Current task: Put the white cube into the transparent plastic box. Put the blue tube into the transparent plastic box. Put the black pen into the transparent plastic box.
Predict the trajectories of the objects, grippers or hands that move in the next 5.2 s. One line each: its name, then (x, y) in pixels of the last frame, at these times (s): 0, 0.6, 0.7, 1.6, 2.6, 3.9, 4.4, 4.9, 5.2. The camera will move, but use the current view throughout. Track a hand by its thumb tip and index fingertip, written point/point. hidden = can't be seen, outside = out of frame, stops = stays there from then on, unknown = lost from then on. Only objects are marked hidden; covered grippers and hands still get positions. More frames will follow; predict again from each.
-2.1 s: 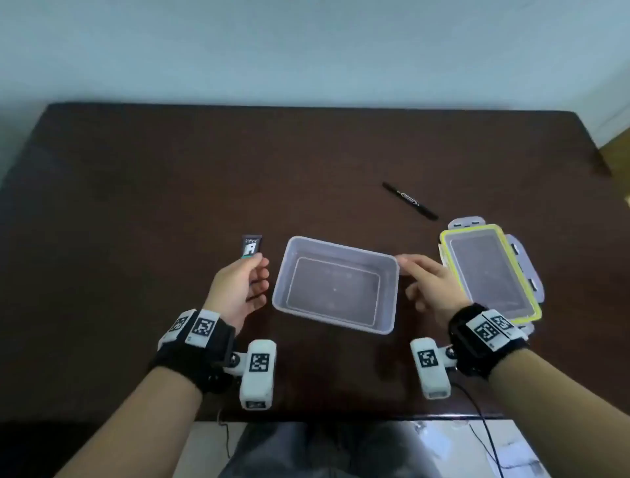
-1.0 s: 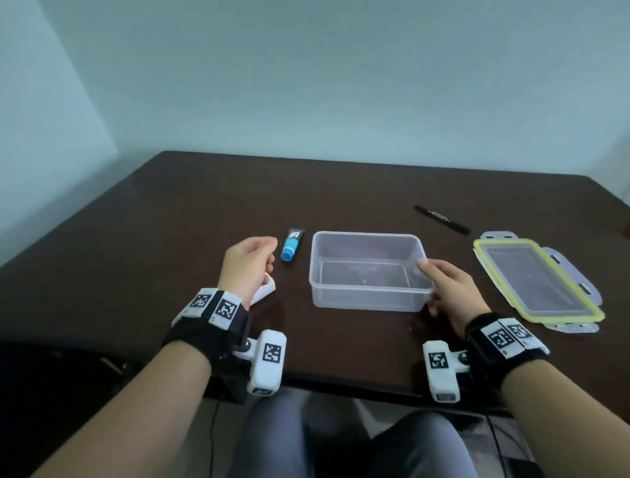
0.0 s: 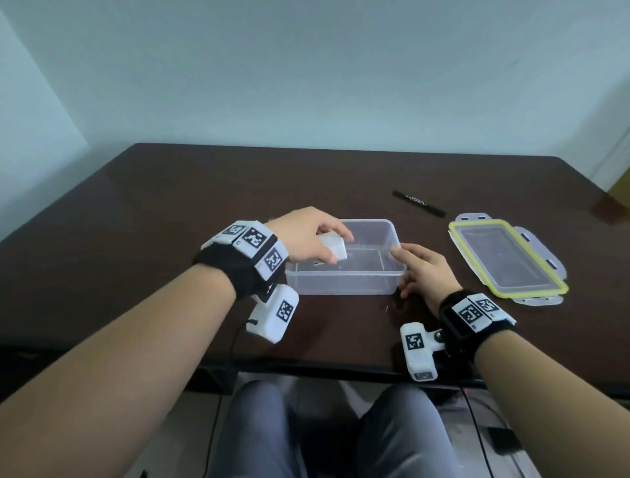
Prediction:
white cube: (334, 246) (333, 266) (332, 267) (325, 267) stops
blue and black tube: (272, 229) (272, 229) (272, 229) (269, 236) (326, 203) (328, 249) stops
left hand: (336, 260)/(354, 242) (331, 285)/(343, 249) (331, 285)/(342, 250) (279, 224)/(272, 213) (302, 216)/(313, 201) (290, 219)/(287, 203) (296, 217)/(295, 217) (293, 218)/(297, 220) (293, 212)/(296, 214)
right hand: (391, 247)/(388, 248) (392, 237)/(389, 241) (390, 239)/(389, 241) (390, 242)/(389, 242) (389, 242)/(387, 241) (419, 216)/(418, 224) (432, 194)/(435, 198) (430, 223)/(438, 225) (429, 222)/(435, 222)

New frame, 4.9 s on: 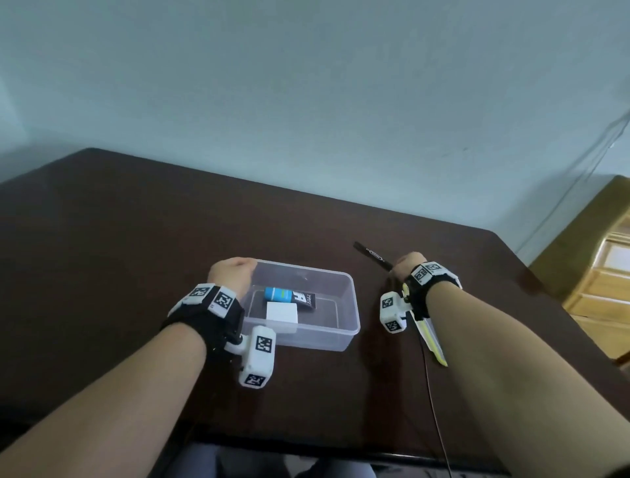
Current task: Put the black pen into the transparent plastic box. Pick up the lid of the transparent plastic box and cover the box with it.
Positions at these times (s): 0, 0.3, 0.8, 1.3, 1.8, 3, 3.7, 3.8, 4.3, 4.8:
black pen: (376, 257) (375, 256) (361, 219) (295, 285) (290, 309) stops
clear lid with yellow rim: (429, 330) (429, 330) (429, 330) (429, 330) (429, 330) (398, 238) (305, 271) (305, 275) (297, 296) (296, 296)
left hand: (255, 261)/(258, 263) (255, 254)/(258, 257) (254, 256)/(260, 259) (248, 267)/(259, 265) (248, 266)/(248, 261) (221, 231)/(224, 224) (239, 257)/(240, 242) (241, 263)/(243, 248) (236, 287)/(239, 272) (233, 284)/(235, 274)
right hand: (387, 281)/(393, 283) (386, 279)/(390, 279) (378, 239)/(378, 235) (327, 286)/(323, 283) (323, 290)/(314, 283) (431, 211)/(426, 215) (364, 260)/(353, 264) (367, 268)/(360, 267) (355, 294)/(357, 288) (351, 291)/(354, 291)

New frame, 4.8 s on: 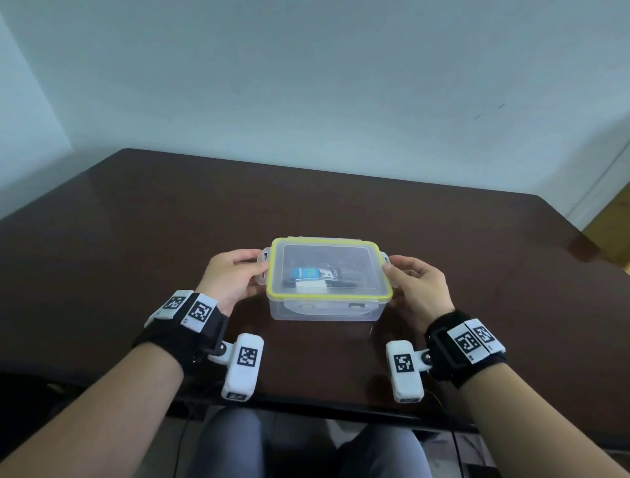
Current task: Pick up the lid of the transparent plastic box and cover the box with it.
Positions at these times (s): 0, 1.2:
left hand: (266, 263)/(268, 254) (278, 254)/(262, 283)
right hand: (384, 264)/(386, 263) (384, 268)/(378, 282)

